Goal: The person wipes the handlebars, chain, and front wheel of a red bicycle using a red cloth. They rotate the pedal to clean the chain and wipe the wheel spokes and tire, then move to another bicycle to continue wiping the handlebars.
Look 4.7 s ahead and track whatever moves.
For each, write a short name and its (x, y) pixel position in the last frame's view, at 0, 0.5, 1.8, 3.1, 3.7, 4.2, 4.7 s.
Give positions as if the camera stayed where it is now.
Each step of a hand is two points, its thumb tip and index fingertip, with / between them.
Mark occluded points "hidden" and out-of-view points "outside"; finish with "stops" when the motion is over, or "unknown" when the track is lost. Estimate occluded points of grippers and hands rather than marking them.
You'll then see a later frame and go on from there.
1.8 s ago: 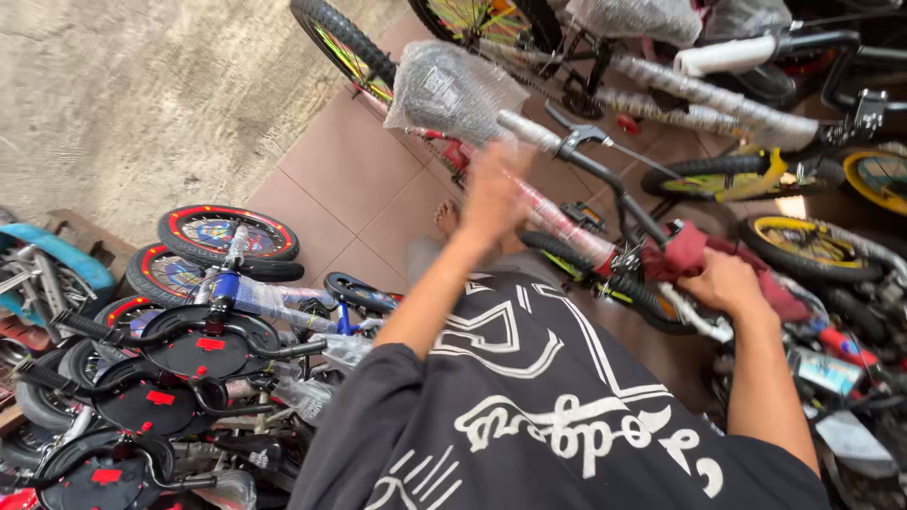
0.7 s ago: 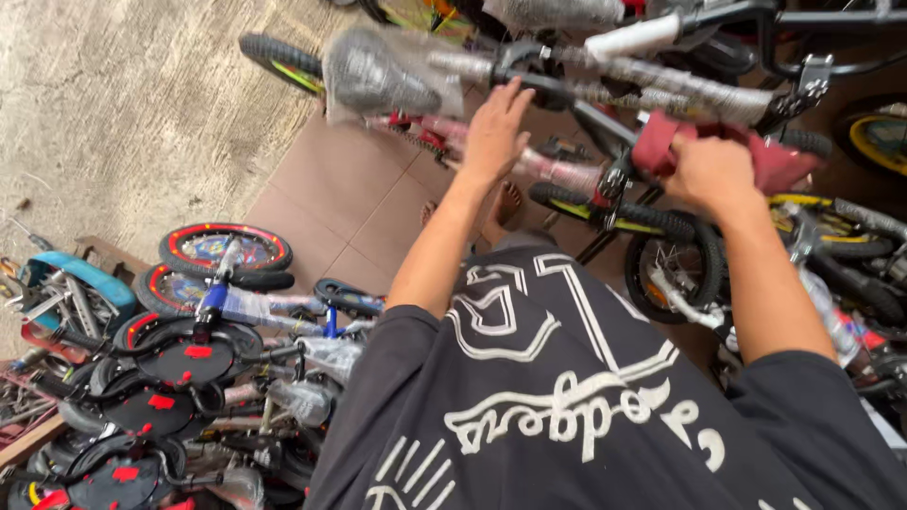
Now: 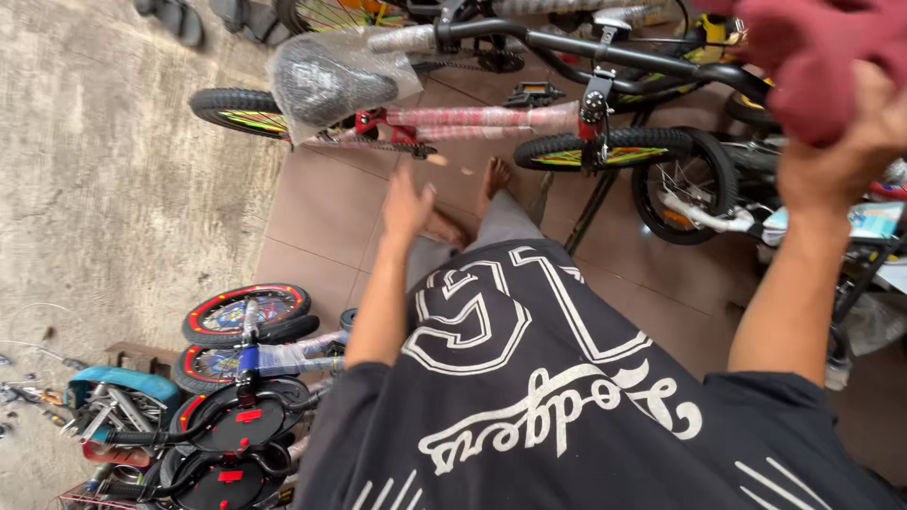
red bicycle with bubble-wrapped frame and seat: (468, 122) (483, 114) (463, 94) (479, 98) (482, 107) (510, 117) (499, 113)
dark red cloth: (819, 60) (791, 70) (589, 40) (562, 159) (486, 133) (449, 148) (596, 101)
left hand: (434, 180)/(406, 149) (434, 76)/(422, 29) (445, 107)/(439, 94) (447, 109)/(442, 100) (439, 124)/(436, 106) (438, 130)/(430, 115) (437, 123)/(423, 112)
right hand: (802, 115)/(836, 78) (713, 124)/(717, 84) (604, 81)/(597, 64) (541, 158)/(548, 148) (545, 101)/(545, 100) (458, 120)/(460, 114) (604, 71)/(621, 92)

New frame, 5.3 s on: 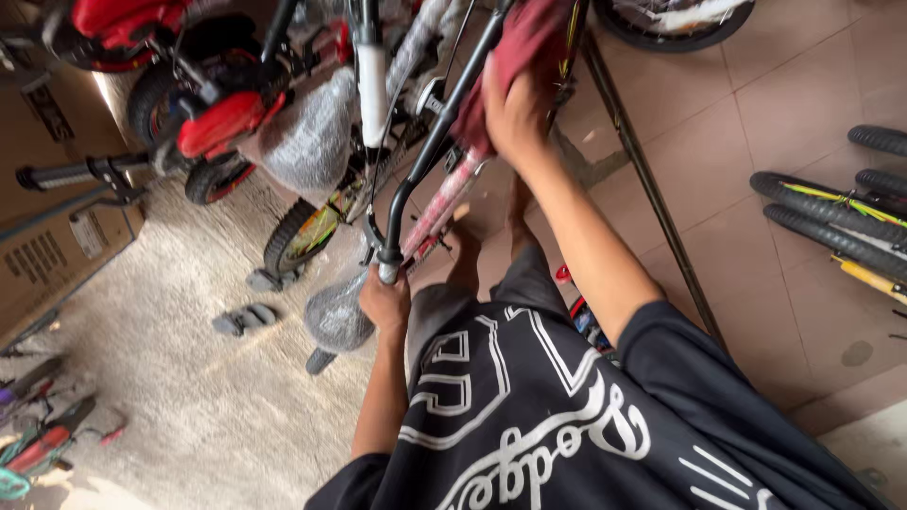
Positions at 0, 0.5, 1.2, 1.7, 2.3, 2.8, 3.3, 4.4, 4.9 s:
red bicycle with bubble-wrapped frame and seat: (446, 195) (455, 187) (444, 200) (444, 203) (462, 192) (453, 193) (446, 192) (444, 217) (467, 259)
dark red cloth: (522, 64) (562, 76) (613, 91) (521, 78) (528, 63) (564, 72) (525, 151) (539, 182) (787, 129)
left hand: (401, 259)/(384, 264) (402, 258)/(386, 266) (395, 268)/(378, 276) (390, 274)/(375, 283) (401, 277)/(384, 280) (400, 266)/(387, 276) (396, 254)/(381, 264) (444, 311)/(431, 298) (515, 375)/(502, 363)

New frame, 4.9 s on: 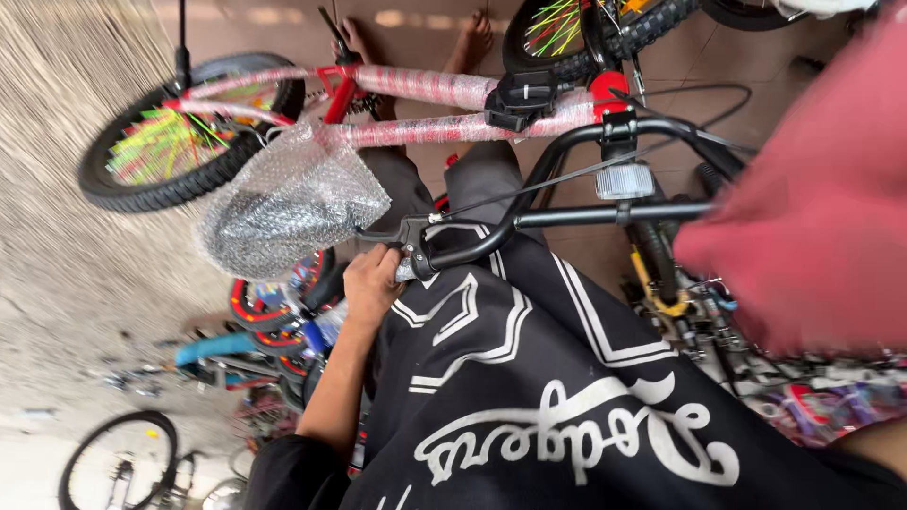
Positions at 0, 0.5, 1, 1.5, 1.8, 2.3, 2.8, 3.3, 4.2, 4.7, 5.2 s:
red bicycle with bubble-wrapped frame and seat: (411, 113) (425, 113) (440, 93) (487, 78) (483, 81) (487, 78) (483, 64) (531, 64) (571, 173) (470, 240) (470, 240)
dark red cloth: (815, 213) (621, 170) (694, 142) (785, 160) (734, 127) outside (661, 148) (752, 174) (670, 175) (433, 116) (433, 116)
left hand: (405, 269)/(399, 254) (440, 267)/(433, 248) (461, 230)/(455, 210) (466, 226)/(460, 201) (457, 228)/(456, 201) (449, 219)/(441, 194) (438, 187)/(425, 158) (437, 151)/(420, 126) (485, 212)/(479, 212) (496, 311)/(478, 309) (523, 372)/(522, 371)
right hand: (759, 156)/(742, 118) (545, 236)/(552, 207) (618, 115)/(659, 101) (813, 160)/(829, 149) (725, 111)/(746, 86) outside (622, 262)/(638, 215) (794, 170)/(795, 156) (651, 209)/(651, 195) (575, 286)/(597, 279) (638, 335)/(643, 339)

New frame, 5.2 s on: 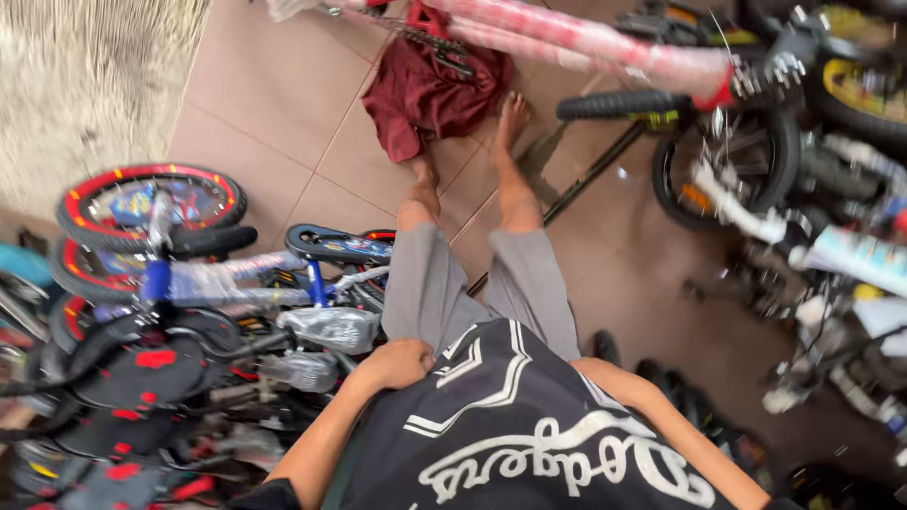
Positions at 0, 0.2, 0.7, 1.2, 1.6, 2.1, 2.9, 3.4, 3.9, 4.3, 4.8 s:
red bicycle with bubble-wrapped frame and seat: (546, 35) (546, 35) (546, 35) (546, 35) (546, 35) (546, 35) (546, 35) (448, 40) stops
dark red cloth: (429, 88) (429, 88) (440, 82) (448, 55) (484, 70) (480, 62) outside outside (433, 7) outside outside
left hand: (427, 360)/(423, 363) (475, 342)/(474, 341) (410, 82)/(401, 78) (413, 82)/(405, 75) (479, 108)/(475, 80) (455, 106)/(458, 86) (484, 40)/(481, 27) (475, 37)/(468, 25) (465, 34)/(446, 22) (480, 28)/(472, 17) (478, 30)/(459, 16)
right hand: (573, 375)/(574, 385) (580, 326)/(586, 332) (473, 125)/(460, 106) (467, 99)/(467, 88) (512, 122)/(505, 107) (496, 147)/(483, 123) (500, 57)/(509, 39) (488, 50)/(496, 44) (489, 55)/(496, 44) stops

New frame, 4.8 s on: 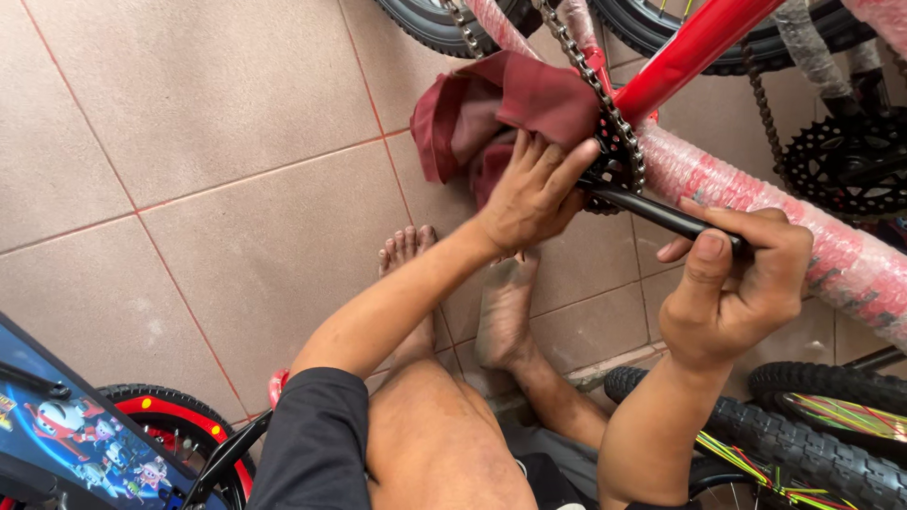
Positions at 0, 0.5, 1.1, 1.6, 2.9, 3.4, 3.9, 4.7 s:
red bicycle with bubble-wrapped frame and seat: (694, 113) (693, 119) (690, 130) (684, 132) (711, 106) (699, 111) (696, 133) (705, 133)
dark red cloth: (499, 120) (475, 119) (479, 125) (546, 206) (412, 35) hidden hidden (425, 83)
left hand: (579, 190)/(593, 141) (573, 178)/(551, 111) (568, 181)/(563, 125) (643, 310)/(667, 275) outside unknown
right hand: (712, 229)/(717, 222) (707, 239)/(711, 224) (707, 252)/(714, 229) (700, 251)/(710, 226) (702, 248)/(705, 232) (706, 251)/(703, 236) (678, 281)/(688, 255) (708, 288)/(710, 260)

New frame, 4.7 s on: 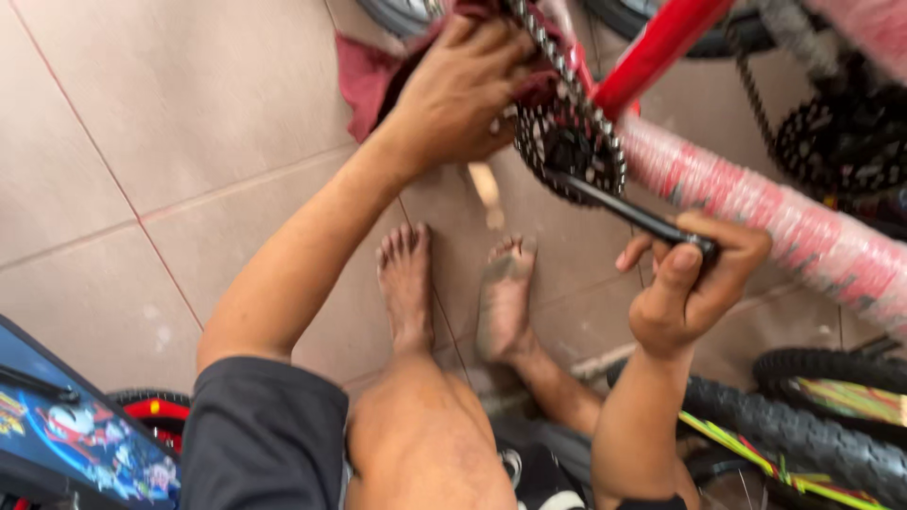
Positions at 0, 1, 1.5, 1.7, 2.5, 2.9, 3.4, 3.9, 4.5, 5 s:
red bicycle with bubble-wrapped frame and seat: (687, 113) (685, 102) (689, 97) (683, 100) (671, 120) (670, 130) (669, 138) (709, 141) stops
dark red cloth: (411, 78) (432, 56) (399, 74) (427, 74) (424, 82) (420, 98) (411, 99) (410, 149) (550, 369) outside
left hand: (504, 129)/(526, 68) (517, 128)/(524, 78) (403, 42)/(409, 27) (524, 126)/(502, 74) (587, 143)/(580, 66) (548, 125)/(553, 80) (508, 92)/(526, 69) (449, 230)/(449, 225) (594, 501)/(602, 487) (776, 484)/(822, 495)
right hand: (687, 259)/(691, 234) (685, 249)/(685, 225) (694, 257)/(696, 232) (698, 256)/(699, 230) (689, 262)/(691, 231) (683, 262)/(681, 235) (679, 260)/(676, 234) (577, 278)/(571, 261) (560, 384)/(546, 341) outside

